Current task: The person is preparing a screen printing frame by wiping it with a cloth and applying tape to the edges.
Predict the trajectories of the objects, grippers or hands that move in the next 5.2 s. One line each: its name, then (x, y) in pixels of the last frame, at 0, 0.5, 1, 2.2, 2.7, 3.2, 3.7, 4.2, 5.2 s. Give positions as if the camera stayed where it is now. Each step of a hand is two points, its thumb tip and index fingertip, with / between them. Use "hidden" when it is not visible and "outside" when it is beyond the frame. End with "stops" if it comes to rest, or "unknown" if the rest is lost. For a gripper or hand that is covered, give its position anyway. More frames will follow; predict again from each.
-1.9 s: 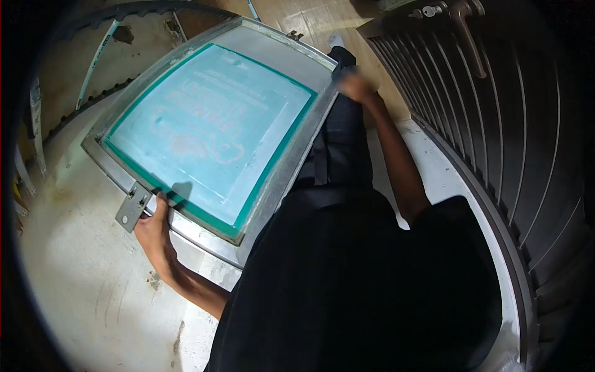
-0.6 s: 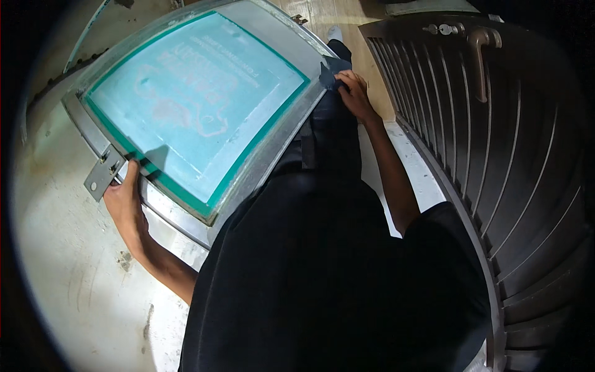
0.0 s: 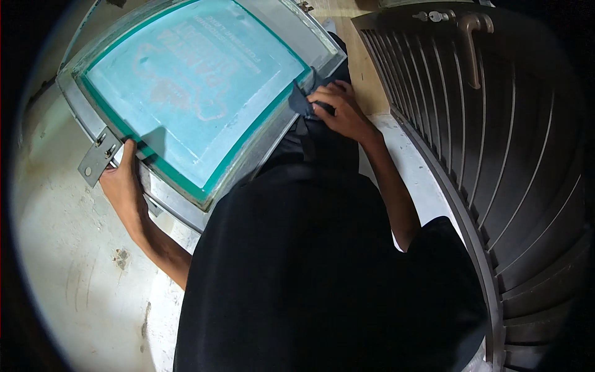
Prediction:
screen printing frame with teal stencil: (193, 82) (188, 78) (192, 84) (197, 78) (185, 77) (177, 117) (158, 176) (152, 176) (145, 158)
dark wiping cloth: (305, 100) (317, 77) (321, 56) (335, 43) (332, 62) (317, 94) (283, 131) (256, 159) (252, 207)
left hand: (128, 142)/(124, 143) (133, 148)/(131, 154) (131, 147)/(129, 146) (136, 151)/(130, 147) (131, 145)/(122, 146) (128, 156)/(120, 154) (133, 174)/(131, 171) (137, 174)/(132, 167) (125, 168)/(123, 167)
right hand: (315, 108)/(310, 99) (331, 85)/(330, 86) (330, 66)/(332, 64) (340, 41)/(350, 47) (329, 66)/(331, 66) (310, 94)/(312, 93) (276, 132)/(278, 130) (254, 158)/(250, 157) (251, 211)/(234, 189)

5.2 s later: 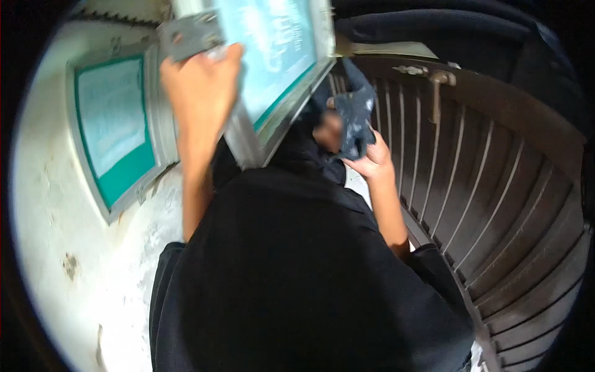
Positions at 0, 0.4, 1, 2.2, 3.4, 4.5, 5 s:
screen printing frame with teal stencil: (271, 46) (235, 38) (247, 49) (251, 58) (238, 41) (300, 7) (245, 6)
dark wiping cloth: (353, 116) (352, 85) (285, 93) (281, 144) (268, 112) (354, 51) (346, 43)
left hand: (235, 47)/(211, 54) (189, 66)/(170, 86) (199, 70)/(178, 82) (197, 71)/(186, 84) (192, 65)/(185, 83) (249, 36)/(229, 49) (199, 52)/(179, 69)
right hand: (356, 117)/(332, 105) (354, 92)/(333, 66) (294, 116)/(294, 103) (285, 166)/(279, 156) (271, 161)/(247, 130) (342, 85)/(337, 71) (322, 40)/(320, 43)

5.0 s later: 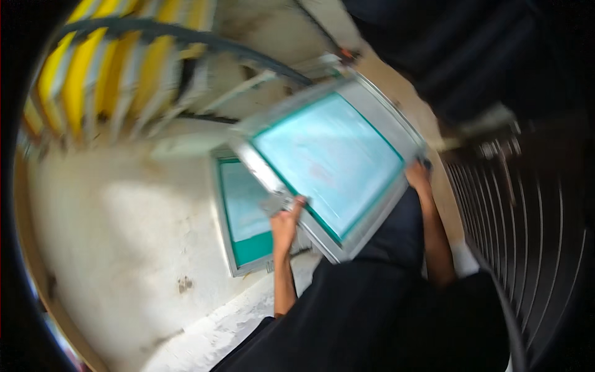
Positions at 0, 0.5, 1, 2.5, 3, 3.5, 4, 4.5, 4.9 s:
screen printing frame with teal stencil: (333, 160) (342, 171) (347, 159) (251, 222) (276, 158) (408, 61) (415, 26) (344, 1) (323, 30)
dark wiping cloth: (424, 165) (432, 170) (424, 159) (247, 79) (286, 62) (380, 13) (412, 1) (356, 39) (320, 66)
left hand: (297, 205)/(291, 208) (313, 207)/(310, 210) (310, 197)/(304, 200) (241, 265)/(235, 269) (264, 225)/(250, 230) (386, 95)/(368, 72) (387, 46)/(351, 34) (301, 81)/(295, 42) (287, 76)/(289, 40)
right hand: (403, 167)/(405, 168) (419, 170)/(425, 171) (413, 156)/(421, 154) (226, 174)/(218, 156) (226, 76)/(222, 68) outside outside (286, 4)/outside unknown

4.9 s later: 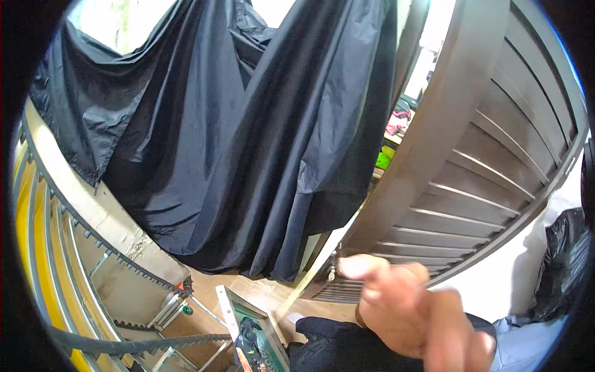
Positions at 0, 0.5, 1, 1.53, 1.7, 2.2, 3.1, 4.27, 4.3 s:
screen printing frame with teal stencil: (249, 339) (249, 369) outside outside outside outside outside outside outside
dark wiping cloth: (249, 342) (249, 342) (252, 357) outside outside (259, 363) outside outside outside
left hand: outside/(240, 358) outside outside outside outside outside outside unknown
right hand: (455, 341)/(408, 338) (253, 370)/(226, 358) outside outside outside (245, 369)/(252, 371) outside outside outside

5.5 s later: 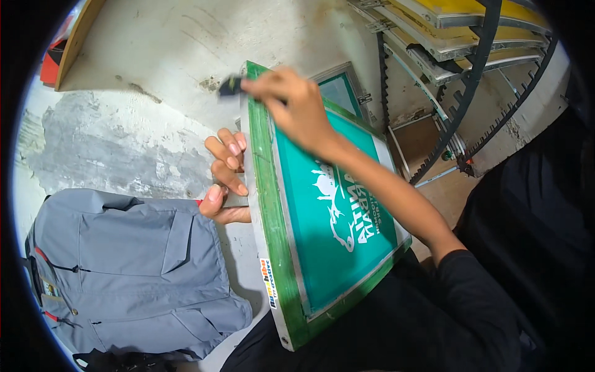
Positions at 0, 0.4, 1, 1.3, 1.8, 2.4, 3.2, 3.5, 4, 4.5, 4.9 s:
screen printing frame with teal stencil: (335, 200) (311, 191) (329, 206) (339, 205) (355, 212) (375, 167) (367, 159) (367, 167) (369, 177) (366, 193) (361, 195)
dark wiping cloth: (237, 87) (231, 65) (245, 141) (273, 168) (276, 109) (368, 113) (398, 156) (401, 168) (412, 187) (415, 212) (417, 225)
left hand: (215, 199)/(240, 194) (204, 194)/(228, 189) (213, 212)/(239, 209) (223, 216)/(248, 209) (235, 215)/(258, 207) (275, 176)/(289, 172) (276, 172)/(289, 167) (272, 179)/(286, 172) (268, 179)/(282, 171) (262, 194)/(281, 186) (245, 191)/(268, 188)
right hand: (265, 100)/(245, 88) (242, 69)/(233, 64) (262, 158)/(249, 146) (286, 186)/(275, 175) (289, 120)/(283, 113) (373, 118)/(371, 116) (397, 155)/(396, 154) (401, 172)/(398, 172) (411, 193)/(409, 191) (415, 217)/(412, 217) (417, 231)/(415, 229)

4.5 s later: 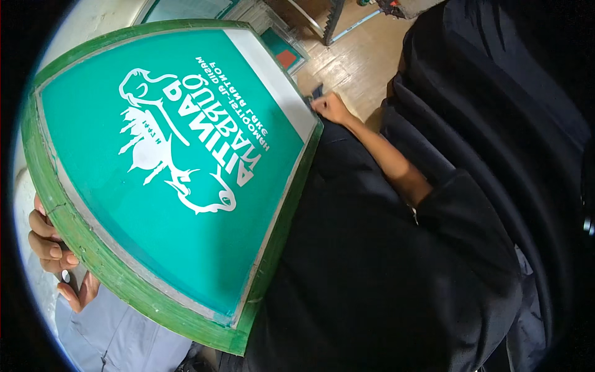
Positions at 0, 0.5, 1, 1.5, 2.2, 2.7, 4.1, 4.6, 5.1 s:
screen printing frame with teal stencil: (191, 135) (190, 139) (192, 139) (195, 140) (193, 147) (206, 142) (185, 290) outside outside
dark wiping cloth: (315, 96) (324, 112) (329, 123) (318, 131) (309, 141) (331, 139) (205, 363) outside outside
right hand: (316, 103)/(312, 104) (327, 120)/(323, 118) (335, 129)/(328, 127) (326, 138)/(322, 138) (315, 151)/(314, 150) (335, 146)/(332, 146) (220, 360)/(214, 370) outside outside

